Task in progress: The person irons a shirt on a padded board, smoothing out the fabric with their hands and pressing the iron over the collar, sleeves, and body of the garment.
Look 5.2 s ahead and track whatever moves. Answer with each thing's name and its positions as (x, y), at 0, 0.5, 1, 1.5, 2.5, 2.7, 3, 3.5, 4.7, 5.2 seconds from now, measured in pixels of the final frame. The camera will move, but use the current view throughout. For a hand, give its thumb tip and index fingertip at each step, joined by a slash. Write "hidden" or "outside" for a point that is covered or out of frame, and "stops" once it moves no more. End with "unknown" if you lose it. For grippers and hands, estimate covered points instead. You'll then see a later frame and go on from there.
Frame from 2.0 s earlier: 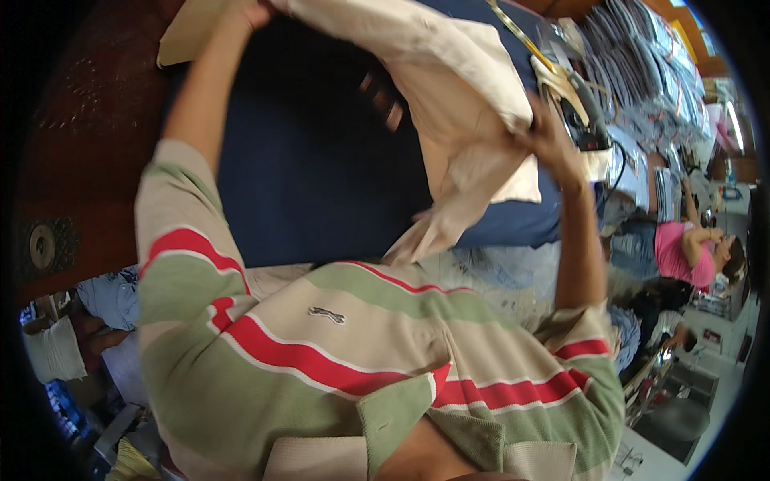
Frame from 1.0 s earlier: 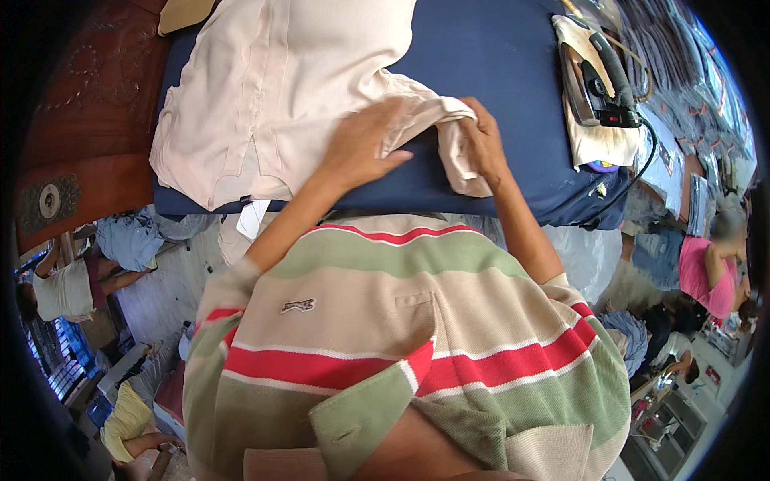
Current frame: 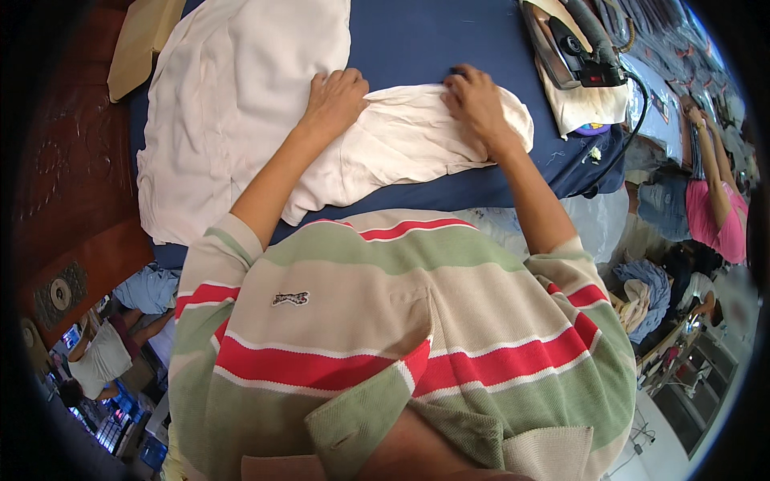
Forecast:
pale pink blouse: (247, 108) (246, 130) (265, 129) (291, 136) (283, 130) (295, 133) (273, 135) (205, 207) (142, 293) (152, 467)
steam iron: (575, 46) (575, 46) (570, 42) (475, 72) (359, 172) (405, 76) (526, 11) (553, 33) (569, 37) (569, 37)
left hand: (362, 95)/(364, 82) (387, 120)/(381, 90) (339, 173)/(328, 151) (334, 198)/(306, 183) (332, 203)/(307, 195) (335, 201)/(313, 189) (341, 196)/(333, 181) (408, 345)/(437, 308) (154, 396)/(149, 393) (133, 446)/(128, 450)
right hand: (453, 86)/(457, 72) (443, 111)/(436, 82) (574, 7)/outside (471, 30)/(458, 1) (365, 137)/(345, 123) (402, 34)/(381, 14) outside outside unknown

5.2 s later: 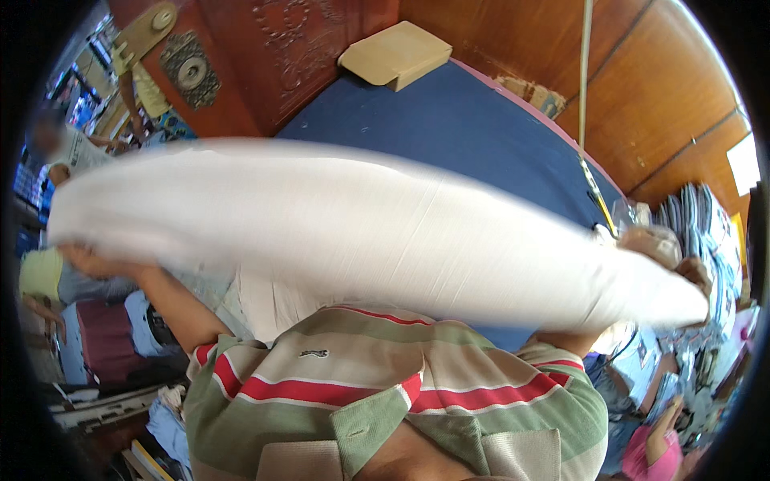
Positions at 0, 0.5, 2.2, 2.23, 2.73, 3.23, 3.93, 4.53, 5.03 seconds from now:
pale pink blouse: (373, 228) (403, 203) (413, 196) (412, 192) (420, 217) (418, 215) (413, 212) (390, 204) (390, 198)
steam iron: (610, 277) (610, 277) (610, 279) (608, 276) (514, 216) (507, 190) (508, 186) (515, 211) (514, 209)
left hand: (86, 206)/(76, 198) (333, 88)/(341, 80) (500, 263)/(518, 246) (501, 257)/(518, 240) (483, 172)/(482, 163) (484, 162)/(479, 157) (468, 158)/(468, 148) (466, 233)/(467, 233) (465, 231)/(466, 233)
right hand: (707, 259)/(703, 252) (565, 206)/(574, 199) (619, 263)/(625, 264) (617, 261)/(624, 257) (511, 199)/(524, 194) (504, 172)/(518, 170) (506, 168)/(516, 161) (515, 187)/(530, 181) (513, 186)/(526, 183)

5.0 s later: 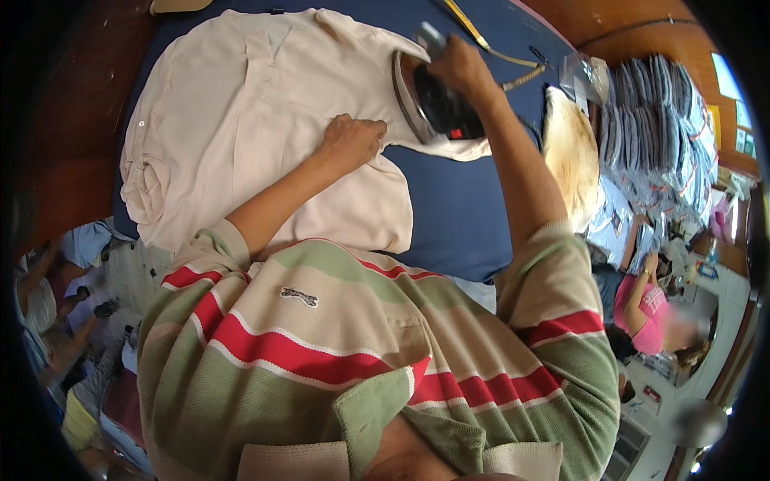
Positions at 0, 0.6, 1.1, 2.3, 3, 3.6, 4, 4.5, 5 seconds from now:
pale pink blouse: (271, 126) (301, 151) (339, 144) (483, 428) (499, 425) (506, 436) (500, 405) (500, 405) hidden
steam iron: (436, 96) (564, 190) (578, 180) stops
left hand: (376, 137)/(378, 137) (489, 213)/(488, 205) (218, 168)/(200, 172) (564, 380)/(576, 376) (566, 402)/(566, 405) (559, 406)/(557, 407) (516, 363)/(520, 364) (494, 363)/(492, 359) (433, 325)/(431, 318)
right hand: (428, 62)/(446, 53) (573, 161)/(582, 146) (509, 200)/(514, 209) outside outside (488, 454)/(491, 453) (483, 390)/(485, 387) (556, 473)/(563, 466) outside

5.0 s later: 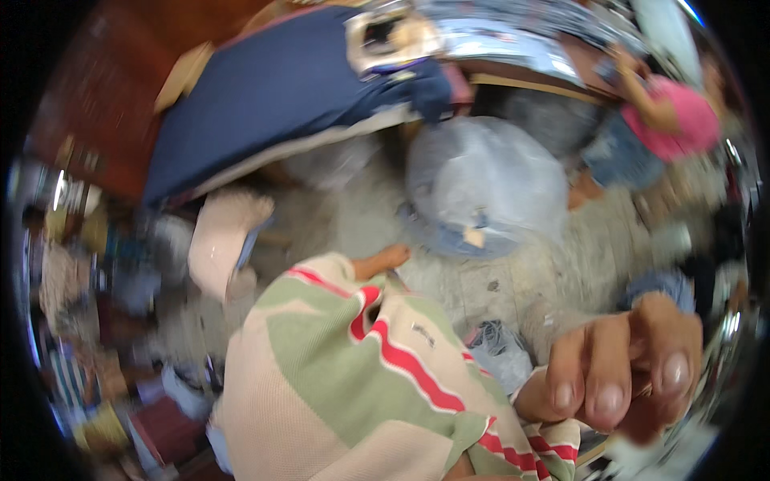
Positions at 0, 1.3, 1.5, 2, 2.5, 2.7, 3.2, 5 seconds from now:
pale pink blouse: (226, 240) (216, 248) (211, 245) (109, 193) (176, 126) (215, 126) (208, 125) (203, 102)
left hand: (407, 260)/(407, 257) (230, 269)/(231, 272) (211, 267)/(213, 267) (94, 199)/(96, 198) (94, 132)/(92, 132) (151, 101)/(151, 97) (235, 152)/(231, 141) unknown
right hand: (643, 376)/(631, 403) (299, 238)/(302, 234) (307, 228)/(308, 226) (188, 193)/(177, 180) (190, 63)/(188, 68) (226, 38)/(228, 32) (245, 123)/(235, 111) (252, 42)/(253, 42)

